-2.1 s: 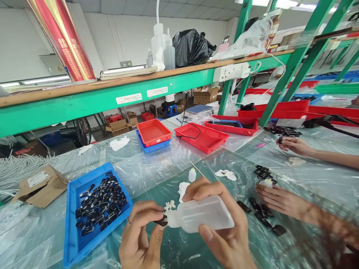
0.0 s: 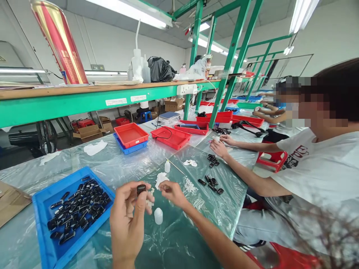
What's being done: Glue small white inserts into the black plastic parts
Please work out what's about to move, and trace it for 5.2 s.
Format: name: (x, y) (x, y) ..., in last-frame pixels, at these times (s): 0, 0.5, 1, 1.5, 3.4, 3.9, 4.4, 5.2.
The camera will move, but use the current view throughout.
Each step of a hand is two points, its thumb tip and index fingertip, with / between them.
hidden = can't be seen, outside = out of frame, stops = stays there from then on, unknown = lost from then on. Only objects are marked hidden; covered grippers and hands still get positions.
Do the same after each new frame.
small black plastic part: (141, 190) (180, 199) (184, 203) (174, 199) (193, 222) (185, 235) (179, 247) (178, 184)
left hand: (145, 190)/(141, 186) (198, 199)/(199, 202) (200, 201)/(197, 200) (194, 192)/(185, 192) unknown
right hand: (160, 187)/(160, 190) (206, 200)/(198, 198) (210, 207)/(208, 197) (207, 186)/(200, 180) (234, 225)/(228, 221) (294, 256)/(293, 255) (300, 267)/outside unknown

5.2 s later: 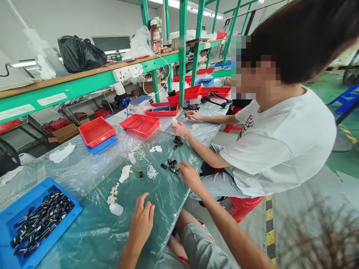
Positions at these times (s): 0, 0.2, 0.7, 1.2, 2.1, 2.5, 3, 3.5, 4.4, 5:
translucent glue squeeze bottle: (116, 209) (116, 209) (116, 209) (111, 216) (110, 247) (107, 264) outside (117, 250) outside outside
small black plastic part: hidden hidden (108, 244) (61, 254) (76, 262) (79, 267) outside outside outside outside
left hand: (152, 207)/(154, 211) (137, 245)/(143, 245) (110, 244)/(115, 226) (67, 251)/(68, 242) (84, 258)/(80, 258) (87, 261)/(82, 261) (89, 263)/(80, 268) unknown

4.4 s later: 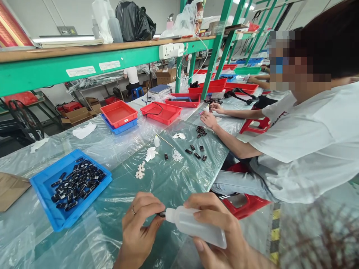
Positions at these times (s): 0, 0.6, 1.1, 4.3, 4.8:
translucent glue squeeze bottle: (196, 226) (199, 226) (200, 227) (164, 183) (164, 183)
small black plastic part: (162, 214) (164, 215) (165, 215) (220, 194) (230, 184)
small white insert: hidden hidden hidden (224, 192) (204, 185)

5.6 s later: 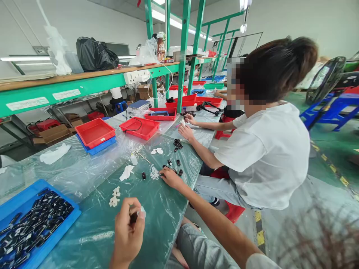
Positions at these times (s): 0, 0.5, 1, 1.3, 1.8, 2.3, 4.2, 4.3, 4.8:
translucent glue squeeze bottle: (139, 210) (139, 210) (139, 210) (139, 210) (139, 210) hidden hidden (144, 214) (161, 239)
small black plastic part: (134, 217) (123, 223) (137, 230) (136, 231) (138, 234) (133, 225) (133, 192) stops
small black plastic part: hidden hidden hidden hidden hidden hidden (105, 233) (102, 241) (123, 248)
small white insert: (142, 209) (130, 216) (144, 224) (144, 224) (146, 227) (141, 221) hidden hidden hidden
left hand: (141, 206)/(141, 210) (130, 214)/(129, 214) (143, 228)/(144, 223) (146, 229)/(147, 225) (145, 232)/(148, 225) (141, 220)/(137, 222) (106, 235)/(105, 231) (106, 240)/(105, 235) (121, 252)/(127, 243)
right hand: (159, 173)/(159, 171) (160, 184)/(161, 188) (150, 224)/(146, 226) (145, 224)/(140, 228) (152, 231)/(140, 235) (160, 228)/(148, 213) unknown

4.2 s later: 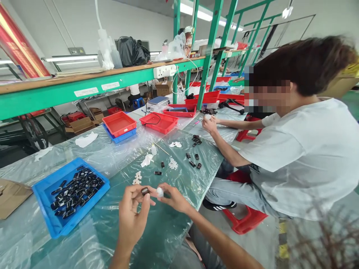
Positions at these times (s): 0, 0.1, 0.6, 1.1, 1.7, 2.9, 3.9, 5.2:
translucent glue squeeze bottle: hidden (166, 194) (188, 206) (191, 214) (194, 217) (203, 207) (195, 220) (172, 195)
small black plastic part: (145, 191) (143, 196) (158, 206) (163, 208) (166, 209) (166, 208) (166, 205) (163, 205)
left hand: (146, 193)/(145, 191) (146, 197)/(145, 193) (156, 209)/(162, 202) (159, 211)/(166, 204) (160, 213)/(168, 205) (161, 211)/(167, 202) (159, 210)/(167, 204) (164, 209)/(168, 198)

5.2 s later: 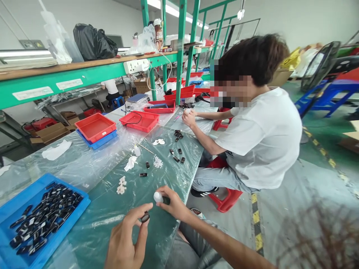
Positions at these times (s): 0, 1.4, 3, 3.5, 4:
small black plastic part: (145, 217) (86, 222) hidden hidden (134, 216)
left hand: (146, 221)/(150, 208) (87, 226)/(91, 217) unknown
right hand: (158, 209)/(156, 193) (123, 194)/(123, 190) (184, 158)/(185, 158) (161, 163)/(161, 161) (167, 162)/(167, 166)

